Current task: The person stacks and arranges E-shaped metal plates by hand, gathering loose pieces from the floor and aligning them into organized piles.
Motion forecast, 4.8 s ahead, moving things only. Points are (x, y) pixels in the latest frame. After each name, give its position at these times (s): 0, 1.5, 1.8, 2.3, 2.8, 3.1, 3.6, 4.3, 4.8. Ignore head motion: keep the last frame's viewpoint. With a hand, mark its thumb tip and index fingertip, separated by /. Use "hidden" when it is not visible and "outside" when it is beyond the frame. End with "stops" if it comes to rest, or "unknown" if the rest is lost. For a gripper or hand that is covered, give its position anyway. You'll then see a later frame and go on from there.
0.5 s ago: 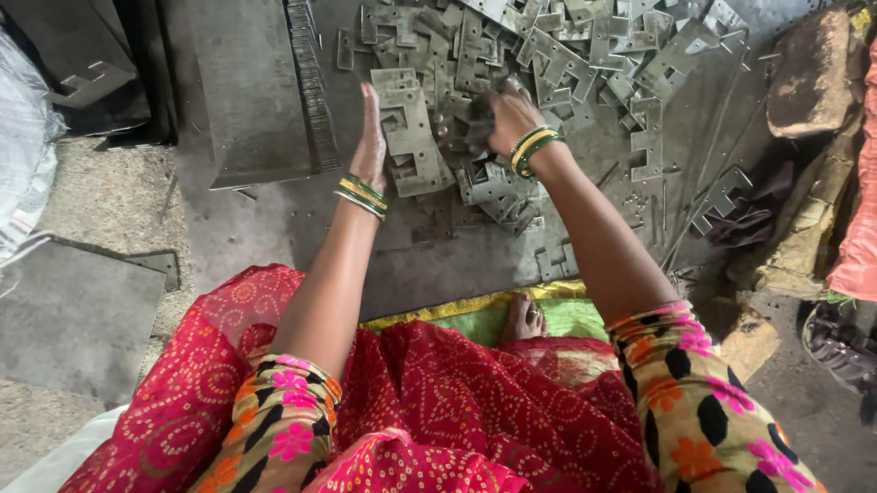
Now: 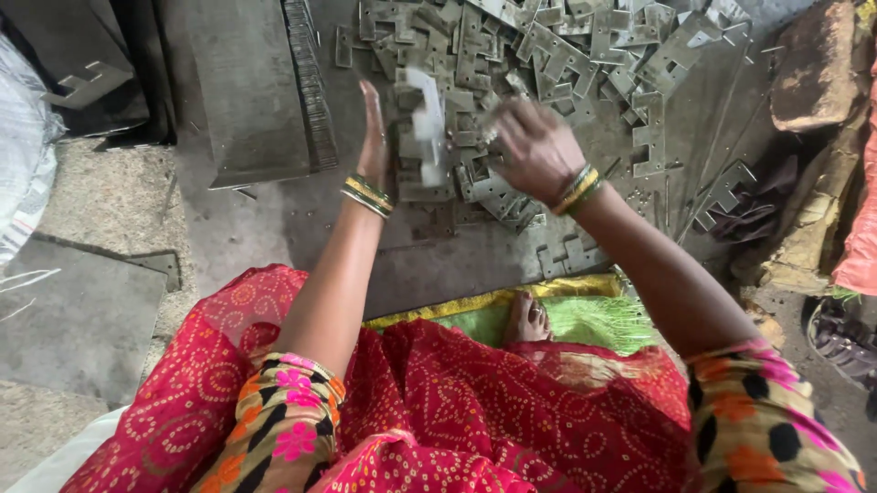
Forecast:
stack of E-shaped metal plates: (422, 148) (410, 140) (410, 147) (426, 153) (426, 142) (425, 151) (420, 153) (402, 144) (410, 148)
E-shaped metal plate: hidden (512, 136) (511, 138) (423, 136) hidden hidden hidden hidden hidden
E-shaped metal plate: hidden hidden hidden hidden (528, 85) (428, 151) hidden hidden hidden
E-shaped metal plate: hidden hidden hidden hidden hidden (540, 34) (414, 121) hidden hidden
E-shaped metal plate: hidden hidden hidden hidden hidden hidden hidden (462, 53) (413, 145)
left hand: (366, 90)/(397, 84) (365, 97)/(390, 88) (368, 102)/(424, 121) (381, 111)/(413, 111) (400, 108)/(436, 118) (401, 130)/(415, 125) (356, 106)/(401, 101) (368, 113)/(393, 111) (379, 118)/(406, 119)
right hand: (485, 162)/(488, 125) (535, 146)/(501, 123) (531, 160)/(498, 127) (508, 73)/(514, 52) (531, 68)/(536, 49) (534, 73)/(552, 50) (487, 70)/(492, 16) (485, 44)/(477, 17) (541, 98)/(546, 66)

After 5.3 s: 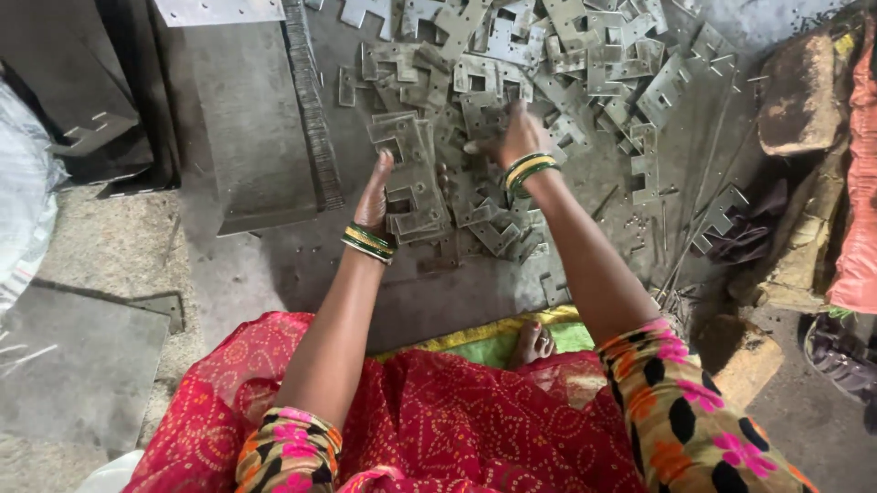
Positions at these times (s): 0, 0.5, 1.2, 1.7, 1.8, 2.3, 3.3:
stack of E-shaped metal plates: (411, 178) (410, 178) (405, 188) (398, 201) (402, 203) (417, 200) (386, 158)
E-shaped metal plate: hidden hidden hidden (480, 142) (447, 149) hidden hidden
left hand: (382, 152)/(421, 156) (366, 148)/(406, 143) (358, 157)/(397, 149) (362, 156)/(404, 154) (358, 155)/(396, 151) (387, 157)/(407, 154) (357, 130)/(381, 116)
right hand: (496, 137)/(514, 116) (474, 116)/(454, 94) (479, 139)/(478, 111) (505, 144)/(487, 128) (487, 135)/(479, 121) (479, 166)/(450, 149) (467, 168)/(465, 154)

